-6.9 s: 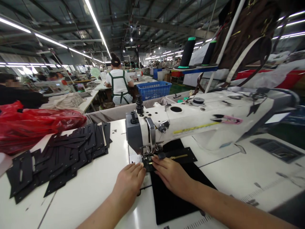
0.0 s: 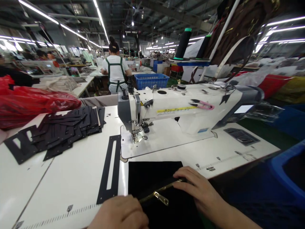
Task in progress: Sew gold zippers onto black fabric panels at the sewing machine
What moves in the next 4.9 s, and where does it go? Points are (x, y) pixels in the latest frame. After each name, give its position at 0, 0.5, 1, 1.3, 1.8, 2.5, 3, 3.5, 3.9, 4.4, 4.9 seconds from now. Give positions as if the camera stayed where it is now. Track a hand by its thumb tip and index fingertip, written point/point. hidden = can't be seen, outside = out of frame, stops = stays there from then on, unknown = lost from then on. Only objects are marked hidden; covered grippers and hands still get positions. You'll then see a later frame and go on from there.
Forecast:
black fabric panel with gold zipper: (160, 193) (162, 188) (161, 184) (156, 176) (161, 166) (158, 158) (158, 162) (158, 165) (160, 164) (158, 161) (159, 161)
black slotted zipper frame strip: (111, 167) (111, 167) (111, 167) (111, 167) (111, 167) (111, 167) (114, 181) (113, 177) (142, 175) (139, 166) (138, 165)
right hand: (187, 184)/(172, 186) (189, 175)/(182, 173) (140, 150)/(144, 151) (148, 142)/(149, 139) (162, 134)/(166, 136) (141, 171)/(147, 175) (143, 160)/(135, 148) (143, 158)/(137, 148) (146, 159)/(139, 149) (144, 159)/(136, 145) (145, 159)/(138, 145)

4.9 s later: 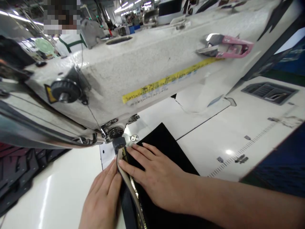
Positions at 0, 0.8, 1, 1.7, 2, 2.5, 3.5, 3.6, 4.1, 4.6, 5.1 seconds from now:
black fabric panel with gold zipper: (160, 178) (164, 188) (162, 189) (154, 167) (150, 165) (148, 163) (150, 164) (151, 165) (155, 172) (156, 167) (153, 170)
black slotted zipper frame strip: (131, 191) (137, 198) (137, 198) (136, 184) (133, 182) (131, 179) (134, 181) (134, 180) (139, 189) (137, 183) (131, 180)
left hand: (116, 189)/(127, 167) (114, 186)/(125, 170) (115, 188)/(126, 171) (116, 171)/(125, 158) (116, 173)/(125, 159) (116, 170)/(125, 155) (115, 171)/(124, 156) (116, 170)/(125, 156) (118, 167)/(124, 156) (117, 165)/(124, 155) (113, 172)/(122, 162)
right hand: (137, 181)/(120, 163) (138, 181)/(121, 166) (139, 181)/(119, 168) (137, 166)/(119, 155) (137, 167)/(116, 156) (137, 165)/(116, 155) (136, 167)/(117, 156) (136, 166)/(117, 157) (137, 165)/(120, 155) (134, 162)/(117, 153) outside/(131, 227)

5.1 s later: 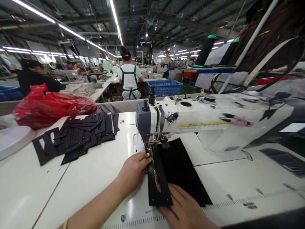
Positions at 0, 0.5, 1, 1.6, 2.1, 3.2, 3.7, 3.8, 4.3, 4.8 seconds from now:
black fabric panel with gold zipper: (178, 172) (179, 172) (177, 164) (173, 155) (171, 151) (170, 151) (172, 150) (172, 150) (170, 147) (174, 145)
black slotted zipper frame strip: (157, 175) (158, 174) (157, 166) (154, 156) (152, 153) (155, 157) (154, 155) (154, 155) (153, 152) (153, 150)
left hand: (146, 163)/(153, 160) (148, 170)/(154, 166) (149, 162)/(154, 160) (149, 155)/(152, 154) (147, 163)/(153, 157) (145, 165)/(154, 158) (150, 166)/(155, 165) (150, 164)/(155, 164) (150, 157)/(154, 157) (148, 156)/(152, 152)
right hand: (163, 205)/(156, 201) (169, 210)/(157, 203) (166, 193)/(155, 190) (159, 173)/(152, 174) (155, 163)/(151, 159) (160, 150)/(156, 150) (161, 169)/(151, 165) (160, 167)/(151, 164) (157, 157)/(150, 159) (157, 151)/(153, 156)

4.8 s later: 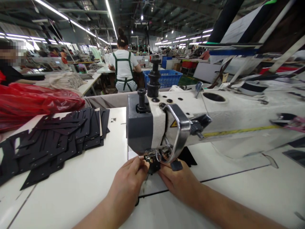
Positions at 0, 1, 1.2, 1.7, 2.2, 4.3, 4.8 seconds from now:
black fabric panel with gold zipper: (183, 156) (183, 156) (184, 155) (183, 152) (183, 154) (179, 180) (183, 181)
black slotted zipper frame strip: (153, 163) (153, 162) (153, 161) (152, 161) (148, 162) (179, 179) (179, 161)
left hand: (146, 172)/(152, 166) (147, 170)/(152, 167) (145, 171)/(153, 166) (146, 170)/(152, 168) (146, 167)/(149, 168) outside/(197, 228) (209, 217)/(208, 194)
right hand: (159, 167)/(153, 173) (158, 164)/(152, 170) (159, 163)/(154, 169) (162, 165)/(157, 166) (156, 165)/(149, 163) unknown

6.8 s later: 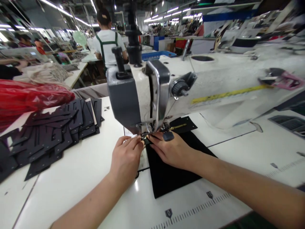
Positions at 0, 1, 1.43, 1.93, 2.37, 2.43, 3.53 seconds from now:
black fabric panel with gold zipper: (177, 159) (175, 159) (163, 159) (161, 180) (176, 180) (168, 170) (183, 172)
black slotted zipper frame strip: (169, 130) (170, 130) (161, 144) (150, 180) (170, 160) (162, 151) (156, 179)
left hand: (143, 145)/(145, 145) (140, 145)/(144, 144) (139, 151)/(144, 147) (131, 167)/(137, 155) (165, 192)/(170, 170) (179, 200)/(188, 180) (147, 170)/(155, 166)
right hand: (152, 144)/(150, 144) (151, 144)/(149, 144) (162, 172)/(160, 147) (163, 214)/(151, 206) (192, 181)/(172, 172) (194, 169)/(175, 161) unknown

